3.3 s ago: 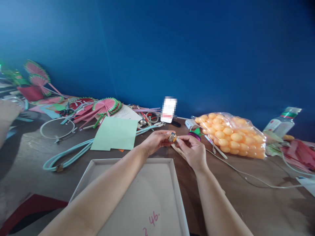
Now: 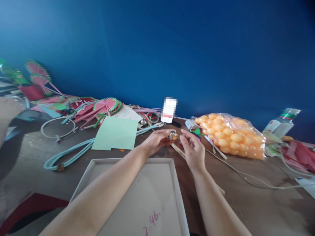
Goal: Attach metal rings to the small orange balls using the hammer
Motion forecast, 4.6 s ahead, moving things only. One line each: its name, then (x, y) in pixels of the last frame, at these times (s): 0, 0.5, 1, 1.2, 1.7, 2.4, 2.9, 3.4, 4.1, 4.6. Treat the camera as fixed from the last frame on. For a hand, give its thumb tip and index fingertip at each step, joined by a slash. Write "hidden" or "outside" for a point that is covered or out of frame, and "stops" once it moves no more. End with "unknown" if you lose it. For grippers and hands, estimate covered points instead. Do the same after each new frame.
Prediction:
small orange ball with metal ring: (173, 136) (174, 138) (167, 133) (162, 132) (161, 132) (163, 132) stops
hammer with wooden handle: (181, 153) (181, 153) (181, 153) (175, 148) (178, 141) (179, 135) (178, 136) (178, 136) (178, 136) (182, 135)
left hand: (172, 131)/(176, 131) (174, 133)/(177, 133) (166, 127)/(168, 129) (160, 126)/(161, 128) (158, 127)/(160, 129) (162, 126)/(163, 129) stops
right hand: (182, 137)/(181, 131) (178, 138)/(176, 134) (177, 139)/(176, 139) (177, 146)/(178, 145) (182, 144)/(180, 144) (183, 139)/(182, 136) stops

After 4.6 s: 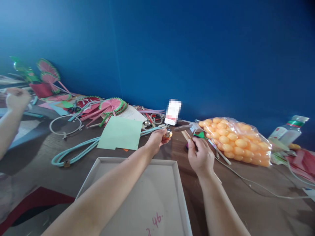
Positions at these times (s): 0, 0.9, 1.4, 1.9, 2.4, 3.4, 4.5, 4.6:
small orange ball with metal ring: (168, 134) (166, 133) (155, 127) (154, 129) (154, 128) (161, 131) (170, 137) (170, 137)
hammer with wooden handle: (188, 138) (186, 137) (183, 147) (181, 151) (206, 172) stops
left hand: (165, 129)/(168, 131) (165, 128)/(167, 131) (151, 121)/(153, 123) (151, 123)/(153, 125) (151, 122)/(153, 125) (158, 125)/(160, 127) (167, 131)/(170, 133) (168, 131)/(170, 133)
right hand: (189, 141)/(189, 139) (188, 142)/(188, 139) (183, 146)/(183, 146) (182, 151)/(182, 149) (162, 148)/(160, 149) (168, 135)/(169, 138) (176, 139)/(175, 137) (176, 139)/(175, 137)

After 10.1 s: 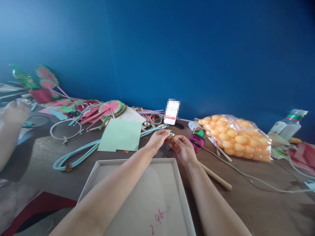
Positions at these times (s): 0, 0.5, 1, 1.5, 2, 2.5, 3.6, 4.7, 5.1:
hammer with wooden handle: (206, 170) (206, 170) (206, 170) (206, 170) (184, 153) (191, 151) (195, 151) (191, 151) (190, 151)
left hand: (172, 130)/(172, 133) (172, 132)/(173, 133) (167, 128)/(169, 131) (165, 129)/(167, 132) (164, 129)/(165, 132) (166, 130)/(168, 134) (168, 130)/(172, 136) stops
right hand: (175, 138)/(176, 138) (174, 139)/(177, 139) (179, 135)/(178, 137) (182, 144)/(182, 145) (187, 157)/(189, 155) (195, 156)/(195, 152) stops

